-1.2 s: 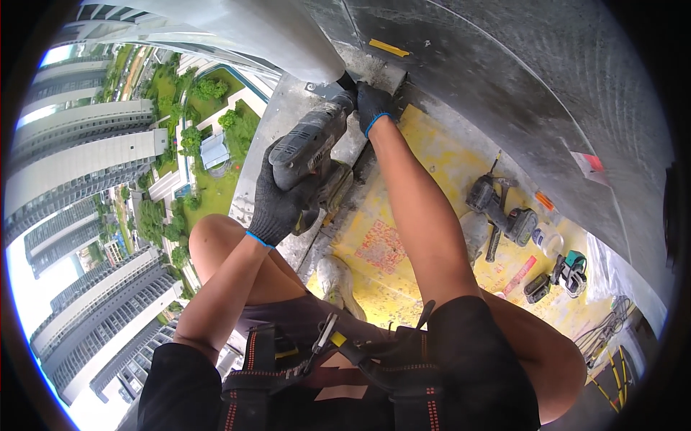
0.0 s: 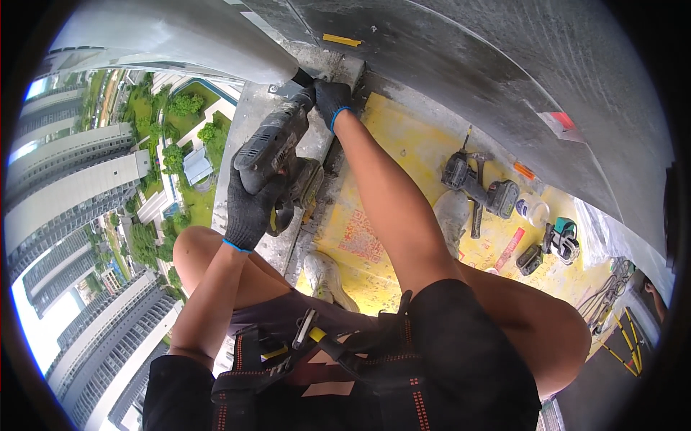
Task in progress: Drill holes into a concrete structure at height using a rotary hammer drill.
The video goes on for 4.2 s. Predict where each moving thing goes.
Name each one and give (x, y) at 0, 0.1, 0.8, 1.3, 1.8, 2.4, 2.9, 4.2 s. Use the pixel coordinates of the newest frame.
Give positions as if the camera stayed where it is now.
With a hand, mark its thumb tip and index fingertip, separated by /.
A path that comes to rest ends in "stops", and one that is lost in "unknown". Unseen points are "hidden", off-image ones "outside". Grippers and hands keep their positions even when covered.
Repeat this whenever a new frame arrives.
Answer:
large gray cordless rotary hammer drill: (276, 153) (263, 158) (269, 158) (261, 157) (248, 162) (329, 229) (336, 237) (343, 235)
left hand: (279, 178)/(264, 155) (269, 180)/(254, 162) (279, 178)/(262, 154) (276, 184)/(260, 157) (270, 188)/(249, 162) (331, 223)/(339, 210) (334, 239)/(331, 231) (309, 90)/(304, 101)
right hand: (313, 83)/(316, 92) (309, 83)/(313, 95) (318, 78)/(317, 87) (310, 81)/(307, 90) (310, 81)/(306, 94) (299, 85)/(292, 90) (289, 79)/(289, 78) (309, 82)/(298, 84)

